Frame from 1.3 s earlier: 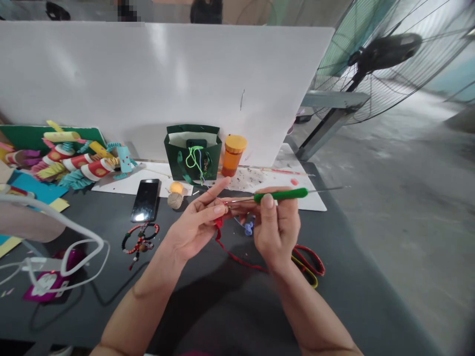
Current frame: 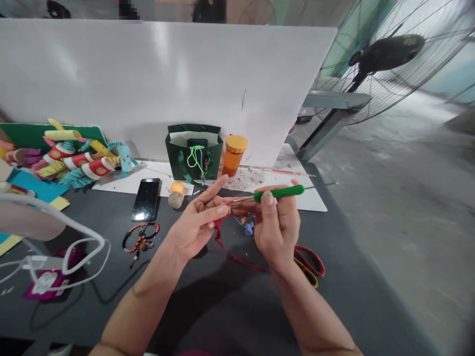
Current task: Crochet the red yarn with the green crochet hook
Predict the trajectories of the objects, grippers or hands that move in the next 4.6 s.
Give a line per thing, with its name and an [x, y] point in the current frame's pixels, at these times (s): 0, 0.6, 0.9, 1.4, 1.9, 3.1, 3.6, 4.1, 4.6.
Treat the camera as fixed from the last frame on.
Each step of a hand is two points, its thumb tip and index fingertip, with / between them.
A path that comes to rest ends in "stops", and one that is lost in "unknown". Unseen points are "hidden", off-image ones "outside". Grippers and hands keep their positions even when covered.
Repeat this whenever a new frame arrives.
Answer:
green crochet hook: [278, 193] [255, 194] [249, 220] [268, 190] [276, 188] [271, 218] [274, 187] [260, 202] [267, 206]
red yarn crochet piece: [219, 220] [223, 220] [222, 218] [236, 211] [229, 210] [228, 209] [231, 214] stops
left hand: [231, 207]/[227, 178] [237, 211]/[229, 177] [237, 207]/[218, 171] [238, 211]/[231, 179] [232, 209]/[227, 180] [229, 207]/[227, 181] [230, 212]/[230, 180] [230, 204]/[223, 175] [231, 209]/[228, 178]
right hand: [262, 195]/[255, 195] [242, 196]/[236, 196] [230, 210]/[230, 205] [257, 189]/[254, 190] [262, 190]/[255, 193] [243, 214]/[244, 207] [260, 192]/[253, 193] [239, 201]/[237, 198] [245, 205]/[243, 200]

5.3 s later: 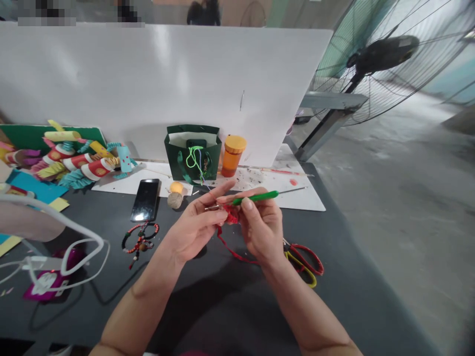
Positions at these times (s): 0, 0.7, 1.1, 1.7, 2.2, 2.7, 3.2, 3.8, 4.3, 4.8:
green crochet hook: [255, 198] [263, 202] [275, 192] [245, 198] [245, 197] [244, 195] [250, 191] [232, 185] [231, 185] [227, 183]
red yarn crochet piece: [229, 215] [225, 213] [223, 225] [223, 214] [225, 206] [227, 207] [229, 204] [219, 203] [216, 202] [214, 201]
left hand: [232, 213]/[234, 183] [227, 207]/[225, 178] [226, 221]/[242, 192] [235, 216]/[230, 180] [232, 209]/[221, 175] [231, 206]/[221, 177] [232, 205]/[224, 177] [213, 190]/[206, 163] [210, 189]/[197, 161] [206, 192]/[195, 164]
right hand: [244, 197]/[239, 197] [244, 201]/[241, 198] [262, 195]/[253, 197] [236, 198]/[232, 199] [229, 197]/[227, 196] [227, 196]/[226, 195] [232, 193]/[229, 192] [235, 192]/[226, 200] [223, 199]/[226, 209] [230, 193]/[230, 205]

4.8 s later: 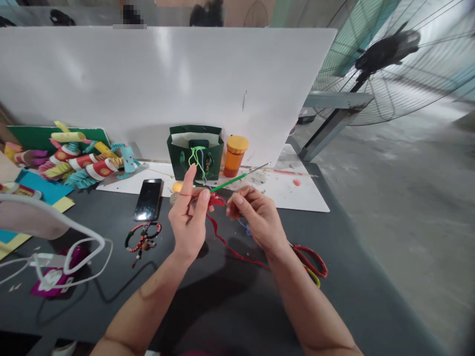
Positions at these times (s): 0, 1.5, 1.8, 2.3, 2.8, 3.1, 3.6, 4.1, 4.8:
green crochet hook: [229, 183] [235, 187] stops
red yarn crochet piece: [216, 201] [223, 207] stops
left hand: [208, 191]/[197, 164] [212, 207]/[205, 194] [215, 208]/[214, 200] [215, 204]/[205, 182] [216, 201]/[201, 175] [212, 198]/[199, 172] stops
right hand: [232, 193]/[232, 205] [220, 211]/[224, 210] [222, 211]/[220, 214] [222, 210]/[218, 213] [234, 206]/[234, 207] [239, 202]/[232, 209] [238, 203]/[230, 211] [230, 206]/[228, 210] [228, 210]/[229, 211]

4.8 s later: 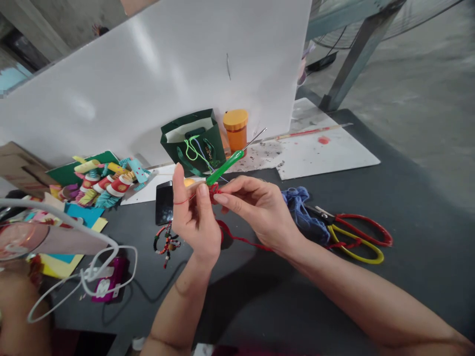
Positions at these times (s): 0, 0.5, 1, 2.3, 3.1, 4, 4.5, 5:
green crochet hook: [225, 167] [228, 167] [231, 168] [234, 171] [233, 169] [232, 179] [249, 182] [243, 179]
left hand: [202, 187]/[176, 164] [202, 183]/[178, 163] [206, 184]/[181, 163] [206, 185]/[182, 162] [210, 187]/[191, 161] [208, 181]/[196, 154] [223, 198]/[199, 149] [220, 199]/[201, 152]
right hand: [214, 196]/[221, 198] [215, 195]/[218, 199] [213, 196]/[219, 199] [213, 196]/[217, 207] [215, 195]/[226, 188] [219, 187]/[220, 183] [224, 190]/[227, 182] [219, 188]/[229, 179]

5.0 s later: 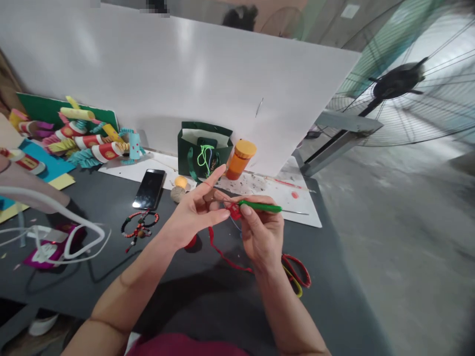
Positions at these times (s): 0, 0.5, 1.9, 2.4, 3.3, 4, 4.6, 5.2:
green crochet hook: [259, 206] [258, 199] [264, 203] [256, 206] [275, 202] [266, 202] [277, 196] [259, 220]
left hand: [230, 212]/[227, 167] [232, 214]/[226, 166] [234, 210]/[224, 165] [232, 200]/[218, 165] [234, 207]/[231, 177] [231, 204]/[228, 175] [232, 211]/[236, 180] [235, 202]/[225, 170]
right hand: [239, 204]/[245, 201] [241, 198]/[242, 196] [237, 201]/[245, 198] [234, 204]/[235, 199] [256, 200]/[253, 200] [251, 200]/[246, 198] [265, 196]/[256, 196] [236, 211]/[237, 205]

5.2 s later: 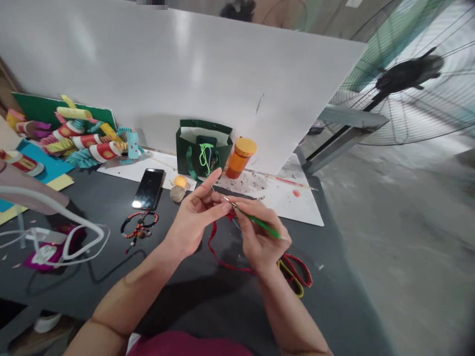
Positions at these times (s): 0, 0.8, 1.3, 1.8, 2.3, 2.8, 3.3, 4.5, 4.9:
green crochet hook: [259, 222] [276, 197] [256, 229] [282, 201] [261, 226] [284, 203] [272, 207] [266, 204] [260, 217]
red yarn crochet piece: [229, 214] [228, 221] [228, 217] [221, 222] [224, 218] [220, 221] [231, 214] [228, 221] [230, 214]
left hand: [234, 204]/[224, 170] [236, 211]/[237, 182] [236, 206]/[227, 174] [234, 213]/[237, 184] [238, 205]/[232, 179] [234, 210]/[236, 184] [237, 206]/[233, 180] [240, 212]/[241, 187] [238, 205]/[234, 180]
right hand: [235, 213]/[236, 207] [261, 198]/[255, 199] [235, 214]/[235, 209] [265, 200]/[259, 200] [237, 212]/[237, 208] [265, 202]/[258, 201] [248, 206]/[247, 203] [251, 201]/[246, 201] [238, 208]/[236, 203]

